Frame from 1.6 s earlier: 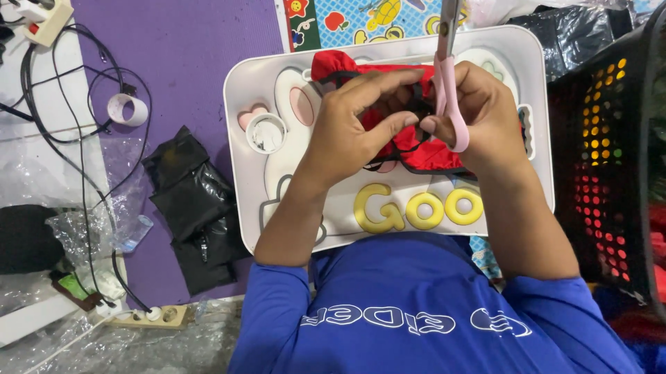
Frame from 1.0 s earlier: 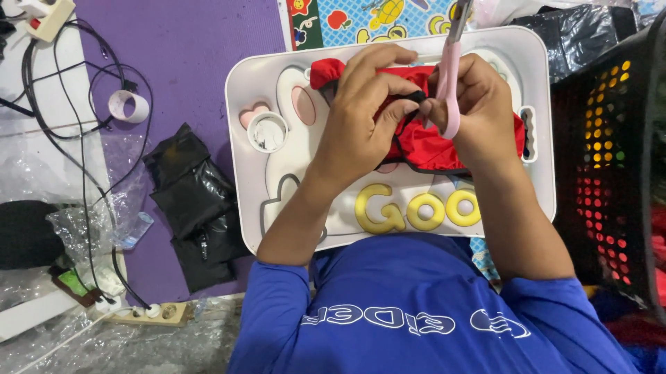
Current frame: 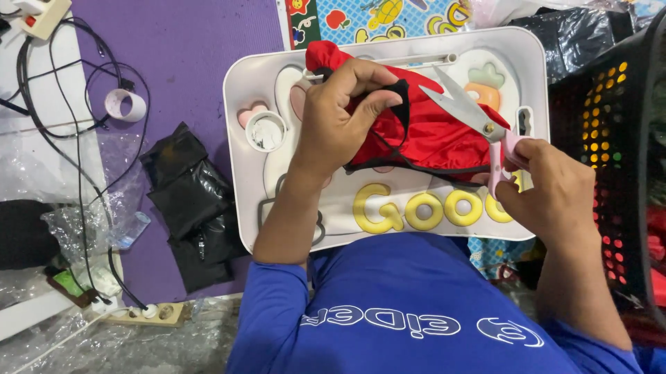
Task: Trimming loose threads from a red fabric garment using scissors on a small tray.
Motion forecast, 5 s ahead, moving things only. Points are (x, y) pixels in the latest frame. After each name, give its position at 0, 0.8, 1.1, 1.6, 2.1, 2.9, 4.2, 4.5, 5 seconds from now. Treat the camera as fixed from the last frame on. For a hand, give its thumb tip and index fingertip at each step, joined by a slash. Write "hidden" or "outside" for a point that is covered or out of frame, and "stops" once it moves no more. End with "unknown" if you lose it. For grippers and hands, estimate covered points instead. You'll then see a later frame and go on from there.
red garment with black trim: (416, 119) (416, 120) (412, 125) (413, 125) (415, 126) (414, 127) (420, 130) (421, 129) (426, 132)
pink-handled scissors: (491, 130) (485, 132) (486, 132) (504, 130) (485, 138) (501, 131) (478, 143) (491, 142) (482, 146)
left hand: (395, 98)/(390, 82) (401, 106)/(397, 90) (403, 106)/(399, 92) (402, 107)/(399, 94) (408, 110)/(403, 95) (408, 110)/(405, 96) (408, 112)/(408, 94) (409, 111)/(410, 101) (412, 115)/(411, 99)
right hand: (491, 170)/(518, 152) (513, 170)/(522, 161) (516, 168)/(524, 160) (515, 163)/(534, 158) (510, 174)/(515, 161) (509, 170)/(529, 159) (489, 191)/(503, 169) (485, 188)/(511, 171) (494, 189)/(502, 175)

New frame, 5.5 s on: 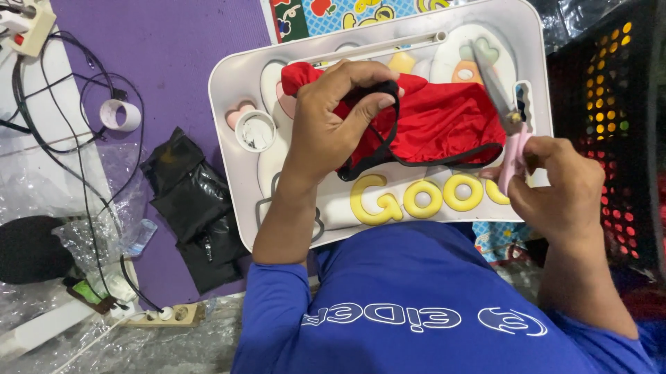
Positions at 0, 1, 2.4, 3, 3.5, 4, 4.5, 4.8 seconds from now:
pink-handled scissors: (512, 119) (530, 151) (549, 154) stops
left hand: (391, 99)/(392, 78) (334, 74)/(343, 57) (363, 93)/(374, 89) (381, 106)/(389, 93) (389, 109)/(390, 89) (391, 103)/(392, 85) (382, 109)/(398, 85) (387, 107)/(391, 87)
right hand: (503, 165)/(525, 151) (542, 166)/(559, 183) (414, 101)/(412, 84) (414, 101)/(417, 87) (404, 98)/(411, 88) (400, 90)/(403, 81) (405, 85)/(409, 86) (412, 88)/(413, 84)

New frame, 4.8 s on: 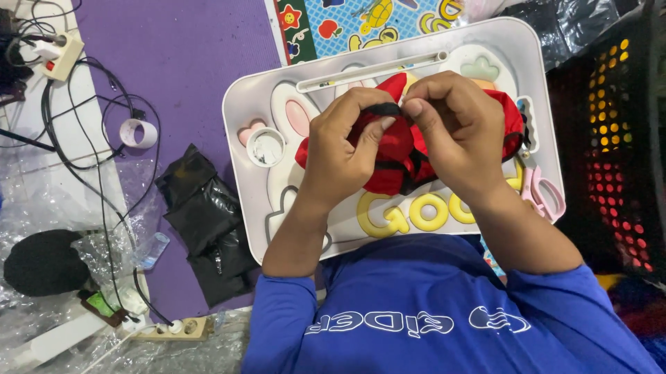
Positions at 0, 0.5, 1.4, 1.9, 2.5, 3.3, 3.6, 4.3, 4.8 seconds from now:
red garment with black trim: (408, 138) (409, 141) (409, 144) (413, 147) (405, 153) stops
pink-handled scissors: (532, 172) (566, 170) (584, 168) (519, 148) (461, 160) (479, 155) (472, 162) stops
left hand: (386, 126)/(389, 107) (378, 119)/(379, 107) (372, 116)/(375, 105) (381, 123)/(384, 117) (385, 131)/(391, 120) (388, 133)/(393, 124) (389, 132)/(395, 126) (391, 139)/(398, 126) (388, 139)/(398, 124)
right hand: (410, 108)/(411, 104) (482, 140)/(481, 145) (602, 218)/(615, 199) (493, 208)/(510, 171) (470, 200)/(480, 176) (474, 200)/(488, 181) stops

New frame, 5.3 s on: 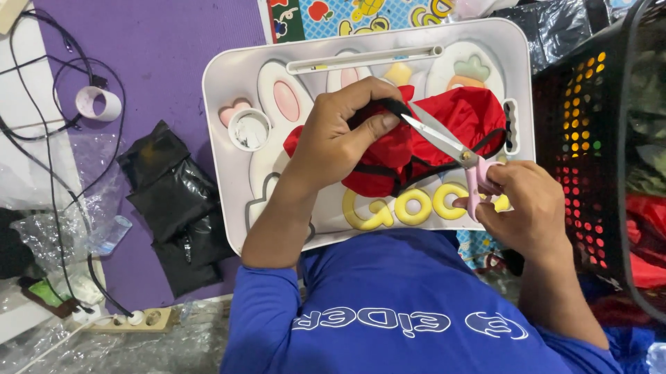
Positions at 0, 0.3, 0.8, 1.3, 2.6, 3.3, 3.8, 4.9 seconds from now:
red garment with black trim: (414, 142) (415, 142) (416, 141) (423, 127) (401, 113) (373, 109) (380, 107) (393, 86)
pink-handled scissors: (467, 156) (463, 153) (463, 148) (535, 143) (524, 159) stops
left hand: (394, 121)/(403, 109) (393, 125)/(404, 109) (389, 125)/(402, 105) (370, 106)/(378, 91) (344, 94)/(358, 69) (327, 99)/(326, 95) (333, 88)/(337, 83) (314, 88)/(304, 110)
right hand: (468, 193)/(487, 175) (472, 189)/(484, 173) (470, 185)/(486, 168) (537, 191)/(554, 184) (400, 71)/(418, 72) (417, 69)/(410, 70) (437, 62)/(430, 60) (453, 44)/(474, 64)

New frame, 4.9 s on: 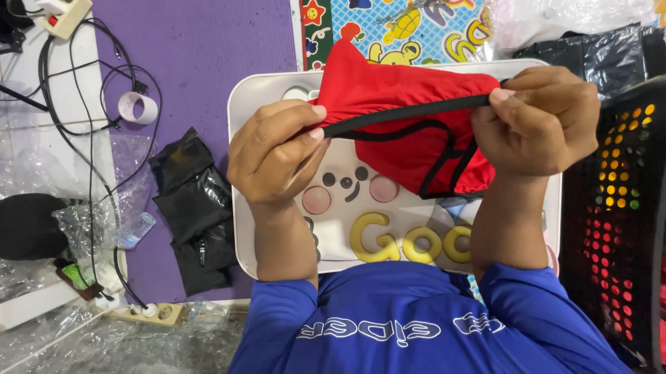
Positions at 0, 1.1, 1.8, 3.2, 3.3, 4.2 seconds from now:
red garment with black trim: (411, 119) (414, 132) (416, 143) (417, 130) (417, 127) (419, 96)
left hand: (331, 116)/(317, 138) (339, 111)/(320, 129) (320, 114)/(314, 102) (344, 104)/(345, 94) (347, 107)/(340, 105) (314, 114)/(308, 92)
right hand: (480, 80)/(500, 103) (503, 79)/(516, 104) (522, 89)/(538, 77) (511, 72)/(522, 72) (520, 64)/(535, 68) (621, 42)/(622, 36)

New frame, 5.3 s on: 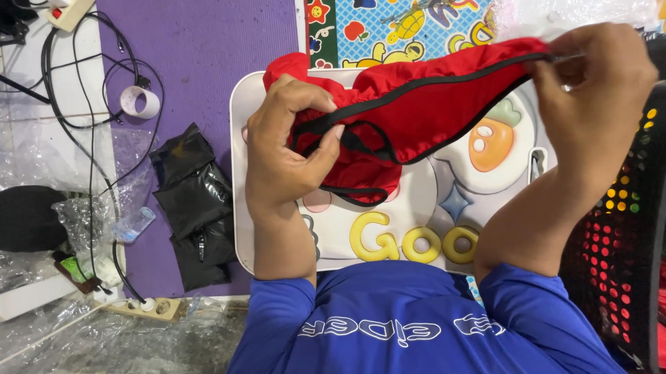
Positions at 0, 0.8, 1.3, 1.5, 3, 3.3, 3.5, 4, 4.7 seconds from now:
red garment with black trim: (401, 114) (395, 131) (391, 139) stops
left hand: (337, 130)/(327, 109) (380, 130)/(385, 111) (386, 135)/(391, 125) (391, 137)/(402, 132) (391, 152)/(408, 119) (398, 149)/(408, 113) (398, 147)/(406, 121) (394, 139)/(399, 117) (393, 131)/(397, 118)
right hand: (539, 60)/(557, 50) (436, 118)/(447, 115) (421, 133)/(425, 112) (421, 124)/(429, 125) (436, 136)/(457, 127) (433, 131)/(457, 112) (433, 131)/(454, 114) (421, 132)/(433, 118) (413, 136)/(414, 124)

